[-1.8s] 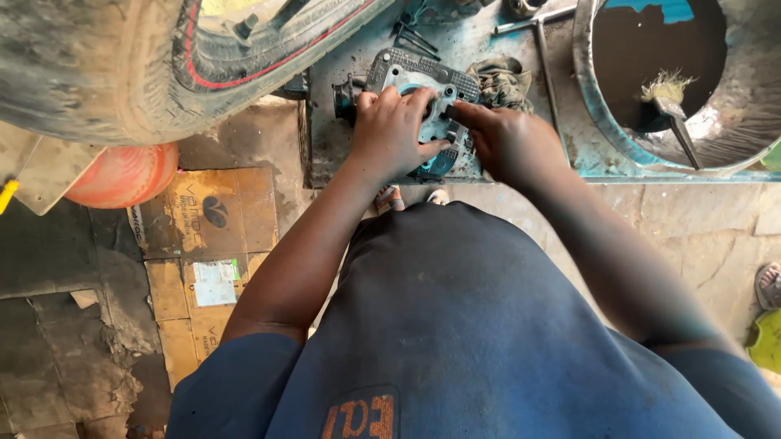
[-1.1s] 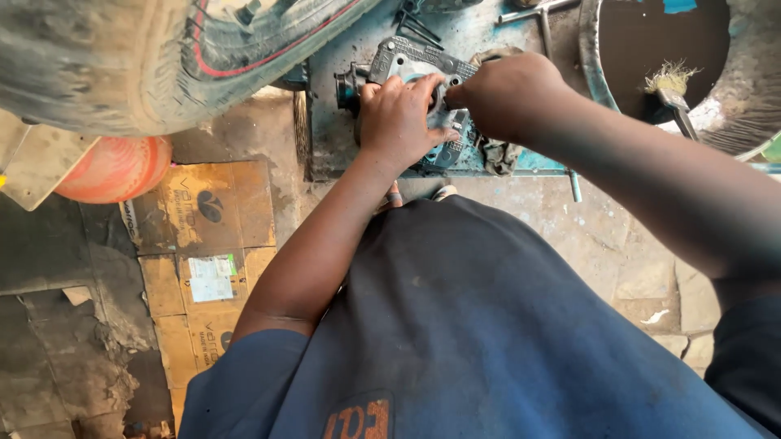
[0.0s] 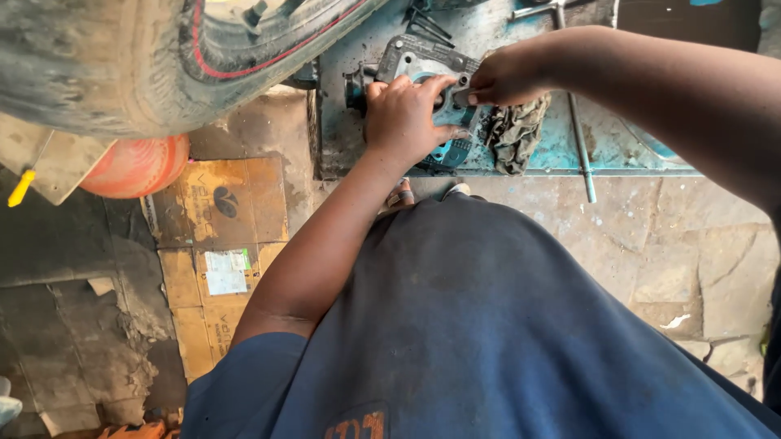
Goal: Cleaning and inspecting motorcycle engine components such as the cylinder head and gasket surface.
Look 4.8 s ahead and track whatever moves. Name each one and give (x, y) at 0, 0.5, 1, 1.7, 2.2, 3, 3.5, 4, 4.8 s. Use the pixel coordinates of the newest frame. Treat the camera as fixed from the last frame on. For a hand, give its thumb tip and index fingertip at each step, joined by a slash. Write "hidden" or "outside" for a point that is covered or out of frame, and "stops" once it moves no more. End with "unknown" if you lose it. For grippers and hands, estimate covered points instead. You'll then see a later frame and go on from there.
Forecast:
right hand: (469, 101)/(481, 94) (486, 117)/(490, 112) (477, 120)/(489, 118) (489, 122)/(484, 108) (470, 117)/(483, 124) (493, 101)/(486, 97) (486, 119)/(487, 106) (493, 113)/(487, 114) (478, 121)/(478, 112)

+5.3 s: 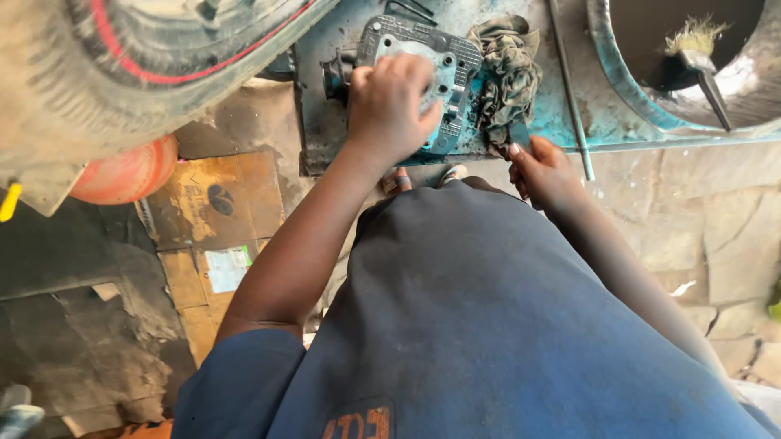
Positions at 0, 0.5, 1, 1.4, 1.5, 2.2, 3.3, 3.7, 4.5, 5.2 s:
finned metal cylinder head: (408, 83) (428, 78) (433, 79) (429, 68) (434, 69) (462, 50) (397, 64) (403, 59) (641, 166) (641, 166)
flat steel scraper blade: (520, 137) (527, 146) (540, 92) (584, 113) stops
thin bent wire: hidden hidden hidden hidden hidden hidden hidden outside (640, 165) (575, 158)
left hand: (436, 95)/(431, 81) (429, 104)/(440, 89) (436, 112)/(442, 80) (453, 116)/(434, 77) (458, 113)/(434, 78) (460, 81)/(443, 67) (404, 87)/(390, 69) (406, 83)/(395, 60) (617, 165)/(629, 146) (556, 177)/(568, 165)
right hand: (511, 146)/(515, 161) (511, 160)/(513, 168) (525, 114)/(542, 71) (537, 130)/(538, 111) (545, 135)/(544, 118) (713, 195)/(707, 184) outside outside (657, 120)/(639, 124) (584, 118)/(574, 135)

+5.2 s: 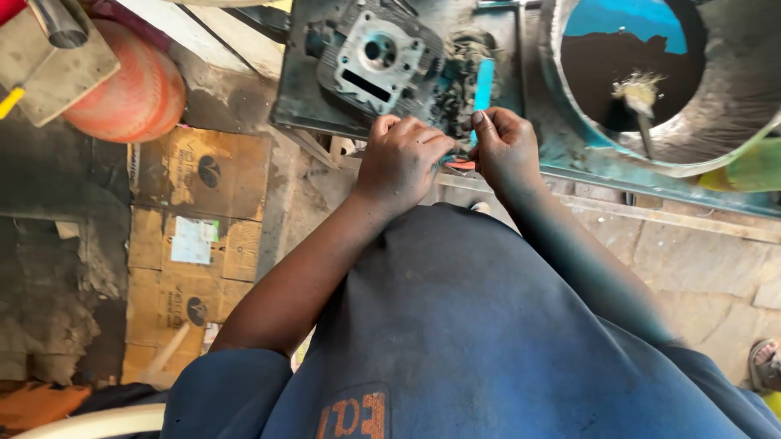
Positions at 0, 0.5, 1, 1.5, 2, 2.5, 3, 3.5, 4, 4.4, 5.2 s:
finned metal cylinder head: (376, 63) (344, 45) (314, 19) (318, 23) (316, 23) (320, 27) (312, 20) (336, 29) (373, 38) (372, 49) (337, 52)
flat steel scraper blade: (482, 95) (482, 95) (482, 95) (482, 95) (482, 95) (482, 95) (482, 95) (482, 95) (482, 95) (532, 84) (395, 65)
thin bent wire: (461, 146) (426, 97) (410, 55) (407, 54) (412, 50) (418, 46) (413, 47) (492, 104) hidden hidden hidden
dirty crumpled rag: (466, 80) (466, 80) (466, 80) (466, 80) (466, 80) (466, 80) (466, 80) (466, 80) (466, 80) (474, 76) (484, 130)
left hand: (439, 157)/(450, 147) (421, 121)/(408, 94) (411, 114)/(397, 83) (408, 119)/(400, 86) (407, 116)/(388, 73) (407, 118)/(392, 83) (406, 117)/(392, 74) (416, 100)/(407, 71) (422, 102)/(415, 69) (417, 101)/(414, 72) (415, 104)/(404, 49)
right hand: (475, 114)/(469, 131) (436, 76)/(443, 85) (412, 43)/(427, 44) (410, 52)/(421, 41) (419, 48)/(436, 56) (424, 28)/(444, 24) (418, 43)/(431, 34) (491, 57)/(497, 62) (478, 129)/(504, 123) (523, 126)/(531, 120) (439, 84)/(449, 72)

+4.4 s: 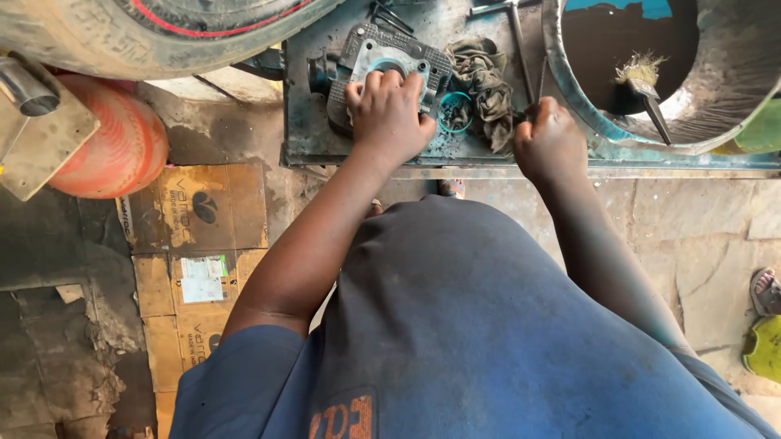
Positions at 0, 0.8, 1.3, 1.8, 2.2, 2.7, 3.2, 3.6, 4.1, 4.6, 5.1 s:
finned metal cylinder head: (386, 85) (379, 88) (376, 91) (376, 91) (374, 88) (379, 90) (377, 90) (373, 89) (367, 83) (377, 91) (403, 107)
flat steel scraper blade: (541, 88) (413, 89) (414, 89) (415, 89) (416, 89) (416, 90) (415, 90) (462, 127) (484, 110) (480, 118) (481, 120)
dirty crumpled rag: (486, 93) (467, 78) stops
left hand: (421, 115)/(413, 87) (418, 118)/(400, 65) (417, 117)/(399, 64) (419, 118)/(401, 68) (418, 117)/(399, 64) (418, 119)/(400, 61) (413, 116)/(396, 60) (401, 110)/(405, 96) (418, 143)/(405, 67) (406, 111)/(379, 59) (383, 107)/(379, 68)
right hand: (528, 124)/(535, 116) (442, 97)/(448, 82) (442, 83)/(429, 73) (446, 93)/(433, 78) (438, 90)/(446, 90) (433, 93)/(432, 85) (420, 98)/(443, 105) (461, 142)/(466, 138) (476, 133)/(492, 98) (476, 136)/(486, 106) (477, 138)/(483, 109)

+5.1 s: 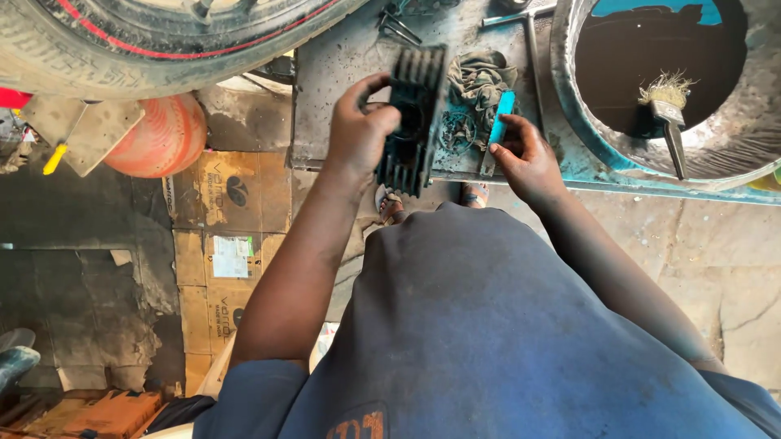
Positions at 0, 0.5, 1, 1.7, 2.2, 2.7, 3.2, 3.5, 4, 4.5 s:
finned metal cylinder head: (410, 119) (421, 131) (443, 115) (456, 104) (452, 106) (466, 104) (480, 104) (494, 102) (500, 107) (492, 101)
flat steel scraper blade: (498, 132) (497, 132) (500, 107) hidden hidden hidden hidden hidden hidden hidden
left hand: (388, 120)/(389, 78) (395, 124)/(408, 80) (425, 113)/(418, 79) (449, 155)/(429, 100) (475, 171)/(429, 108) (489, 177)/(440, 108) (506, 177)/(461, 100) (484, 126)/(475, 94) (503, 122)/(501, 123) (479, 124)/(489, 119)
right hand: (493, 149)/(503, 119) (497, 150)/(509, 124) (454, 161)/(468, 103) (472, 142)/(461, 114) (456, 136)/(454, 113) (481, 139)/(471, 115) (503, 135)/(493, 118) (525, 140)/(509, 115) (528, 152)/(513, 124) (523, 154)/(510, 126)

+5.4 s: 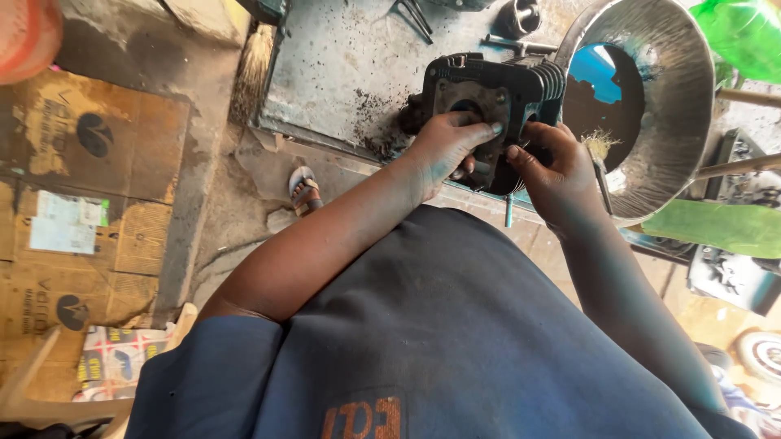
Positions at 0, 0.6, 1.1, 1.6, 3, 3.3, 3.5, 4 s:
finned metal cylinder head: (488, 119) (475, 123) (429, 120) (428, 116) (429, 115) (421, 113) (418, 114) (426, 114)
flat steel scraper blade: hidden hidden hidden hidden (534, 144) (502, 134) (488, 134) (509, 142)
left hand: (497, 125)/(495, 135) (474, 129)/(479, 134) (446, 121)/(438, 125) (444, 113)/(433, 121) (442, 117)/(442, 125) (438, 115)/(440, 124) (433, 115)/(434, 125) (443, 120)/(437, 136)
right hand: (510, 151)/(511, 136) (514, 134)/(501, 126) (476, 136)/(456, 139) (502, 177)/(497, 167) (529, 186)/(534, 168) (509, 168)/(507, 158) (505, 164)/(501, 156) (499, 164)/(513, 132)

